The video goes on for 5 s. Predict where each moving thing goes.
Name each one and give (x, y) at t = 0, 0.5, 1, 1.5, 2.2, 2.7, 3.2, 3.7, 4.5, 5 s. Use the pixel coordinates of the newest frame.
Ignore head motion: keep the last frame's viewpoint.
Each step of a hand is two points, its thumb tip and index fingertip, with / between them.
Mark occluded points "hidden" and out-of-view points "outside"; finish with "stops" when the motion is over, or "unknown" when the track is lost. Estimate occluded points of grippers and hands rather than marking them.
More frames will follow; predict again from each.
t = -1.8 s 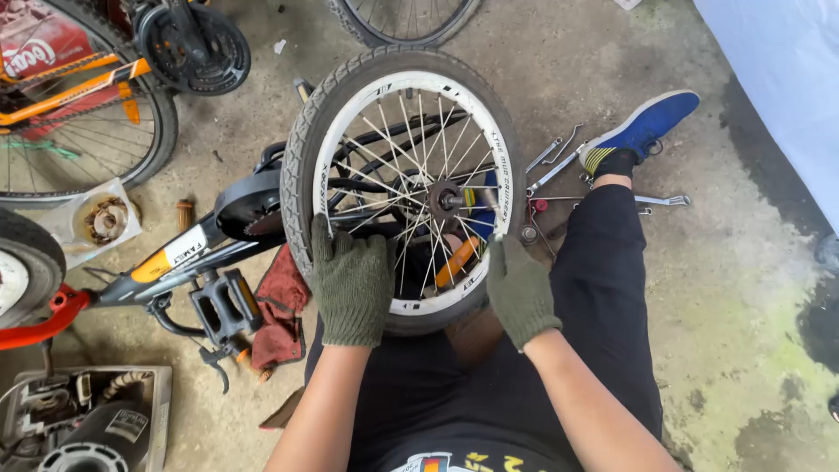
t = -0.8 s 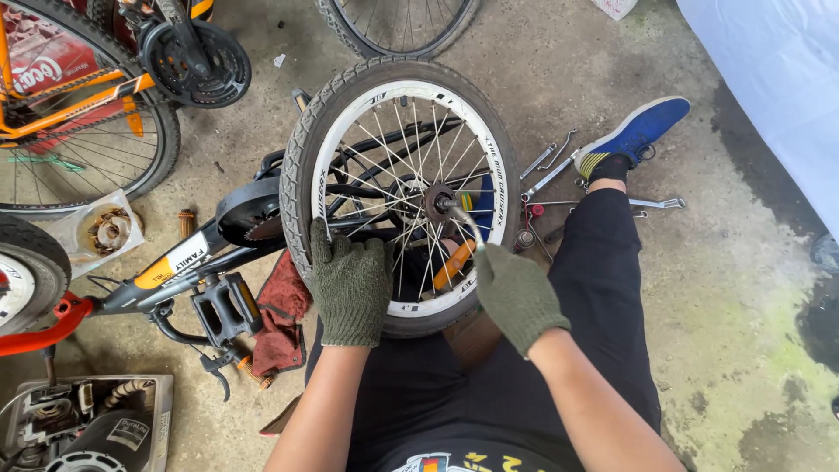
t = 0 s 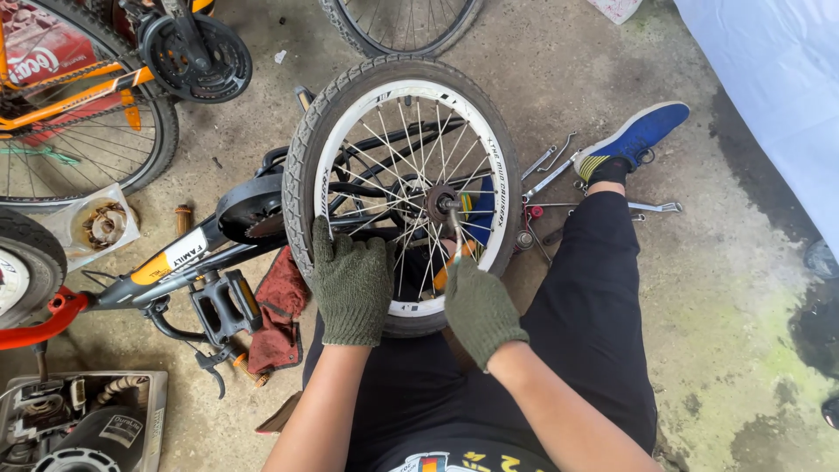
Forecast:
white and green toothbrush: (458, 239) (445, 228) (452, 219) (459, 233) (464, 233) (470, 236) (471, 236) (500, 210) (448, 215) (444, 223)
left hand: (378, 248)/(373, 257) (384, 248)/(366, 237) (392, 245)/(374, 253) (385, 261)/(372, 256) (387, 260)/(374, 261) (389, 257)/(372, 258) (389, 256)/(372, 261) (386, 268)/(375, 256) (388, 258)/(375, 258) (391, 253)/(375, 255)
right hand: (450, 272)/(461, 275) (447, 266)/(459, 258) (449, 251)/(457, 247) (463, 271)/(472, 243) (474, 253)/(477, 240) (485, 253)/(485, 240) (487, 257)/(489, 241) (503, 249)/(509, 232) (442, 247)/(448, 251) (436, 257)/(446, 263)

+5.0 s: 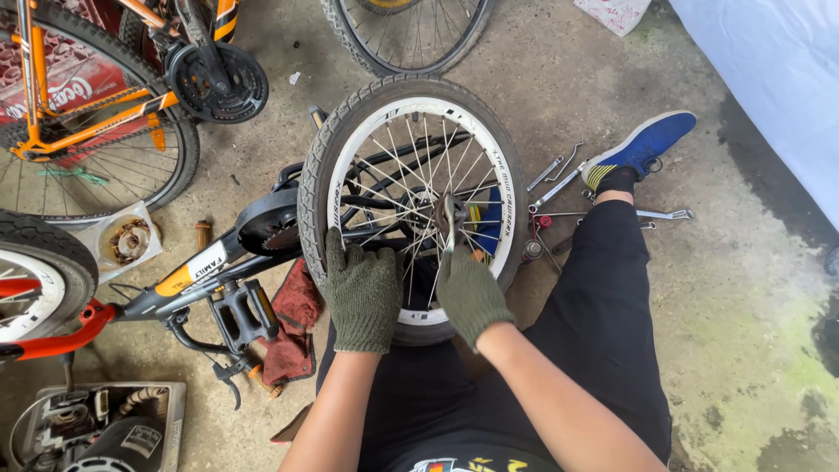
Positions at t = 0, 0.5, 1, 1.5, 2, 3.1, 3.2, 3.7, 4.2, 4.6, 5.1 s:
white and green toothbrush: (451, 229) (451, 239) (480, 216) (508, 213) (474, 200) (485, 211) (473, 212) (483, 217) (492, 239) (471, 221) (470, 217)
right hand: (444, 262)/(454, 269) (436, 271)/(456, 269) (496, 251)/(487, 233) (529, 229)/(526, 215) (498, 201)/(486, 188) (507, 222)/(501, 211) (496, 221)/(488, 209) (506, 228)/(501, 217) (515, 248)/(513, 242) (490, 232)/(488, 221) (488, 233)/(488, 222)

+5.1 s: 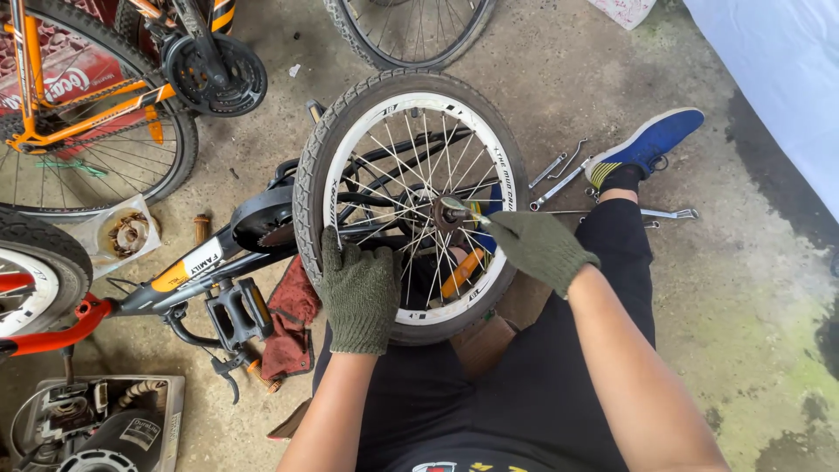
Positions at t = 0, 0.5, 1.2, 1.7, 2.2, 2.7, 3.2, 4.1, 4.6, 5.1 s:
white and green toothbrush: (473, 214) (517, 224) (483, 222) (478, 215) (474, 217) (476, 222) (464, 220) (467, 241) (450, 238) (466, 244)
left hand: (395, 249)/(379, 247) (397, 258)/(383, 262) (397, 269)/(380, 265) (397, 257)/(381, 265) (397, 258)/(381, 264) (397, 259)/(380, 264) (397, 257)/(380, 265) (400, 255)/(384, 259) (402, 256)/(383, 263) (393, 250)/(382, 263)
right hand: (491, 230)/(492, 219) (536, 255)/(534, 226) (501, 241)/(498, 231) (498, 229)/(495, 219) (490, 233)/(490, 224) (485, 239)/(488, 229) (459, 247)/(481, 231) (467, 274)/(472, 269) (443, 267)/(427, 275) (457, 285)/(468, 261)

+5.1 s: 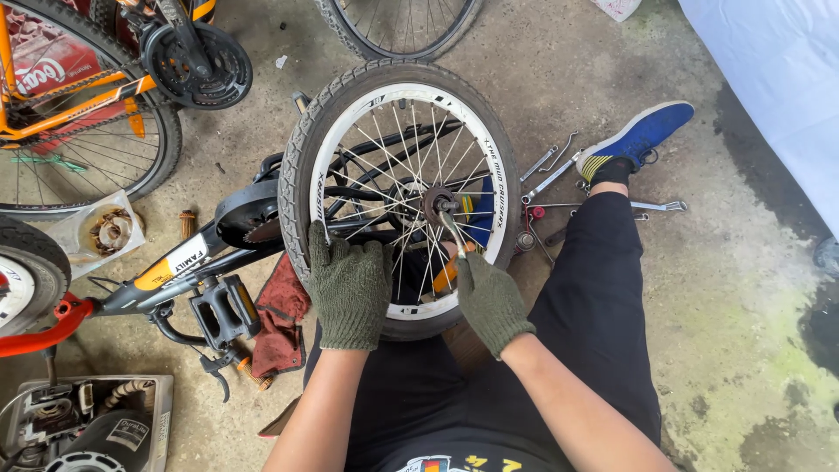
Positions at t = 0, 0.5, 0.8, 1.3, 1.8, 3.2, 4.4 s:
white and green toothbrush: (458, 239) (480, 247) (469, 221) (458, 229) (446, 229) (487, 238) (465, 194)
left hand: (384, 247)/(373, 260) (379, 248)/(367, 260) (378, 248)/(369, 259) (381, 251)/(372, 261) (381, 250)/(371, 259) (389, 267)/(371, 268) (388, 278)/(374, 258)
right hand: (449, 280)/(460, 256) (486, 290)/(487, 277) (473, 251)/(475, 241) (469, 246)/(471, 236) (449, 259)/(451, 258) (493, 279)/(500, 256) (483, 188)/(472, 181)

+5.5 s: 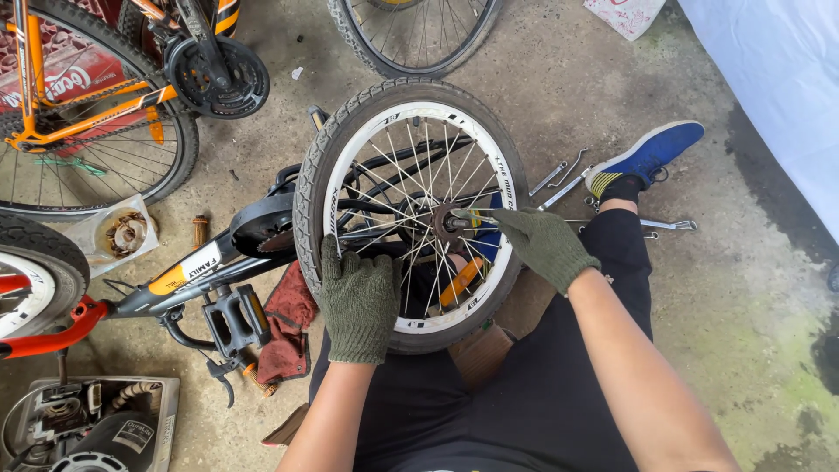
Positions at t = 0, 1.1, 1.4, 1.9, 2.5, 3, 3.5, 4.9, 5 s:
white and green toothbrush: (485, 219) (474, 241) (464, 255) (491, 242) (474, 256) (478, 259) (492, 257) (494, 207) (480, 208)
left hand: (400, 270)/(382, 273) (399, 266)/(382, 270) (397, 262)/(379, 269) (398, 272)/(385, 264) (386, 261)/(379, 271) (397, 280)/(383, 271) (402, 265)/(384, 264) (401, 275)/(384, 264) (402, 266)/(381, 270)
right hand: (507, 228)/(495, 217) (478, 266)/(481, 251) (460, 287)/(463, 282) (488, 272)/(498, 261) (473, 288)/(481, 276) (477, 290)/(477, 286) (484, 290)/(479, 286) (478, 245)/(476, 218) (466, 247)/(466, 245)

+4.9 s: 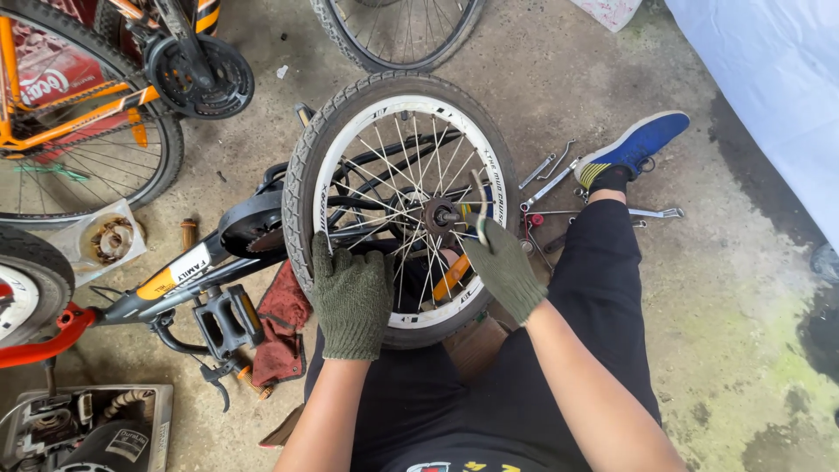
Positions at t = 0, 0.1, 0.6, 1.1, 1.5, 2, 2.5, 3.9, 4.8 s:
white and green toothbrush: (482, 206) (469, 208) (467, 207) (504, 174) (458, 207) (513, 201) (463, 197) (439, 189) (399, 214)
left hand: (392, 276)/(375, 266) (392, 267)/(372, 272) (389, 272)/(373, 268) (391, 267)/(375, 268) (389, 265)/(371, 265) (390, 268)/(373, 271) (394, 268)/(376, 272) (378, 267)/(373, 273) (378, 267)/(373, 276)
right hand: (468, 244)/(465, 217) (456, 247)/(456, 244) (426, 243)/(446, 217) (484, 212)/(508, 186) (421, 246)/(447, 216) (465, 235)/(499, 210) (430, 242)/(457, 218) (434, 230)/(450, 191) (411, 248)/(419, 212)

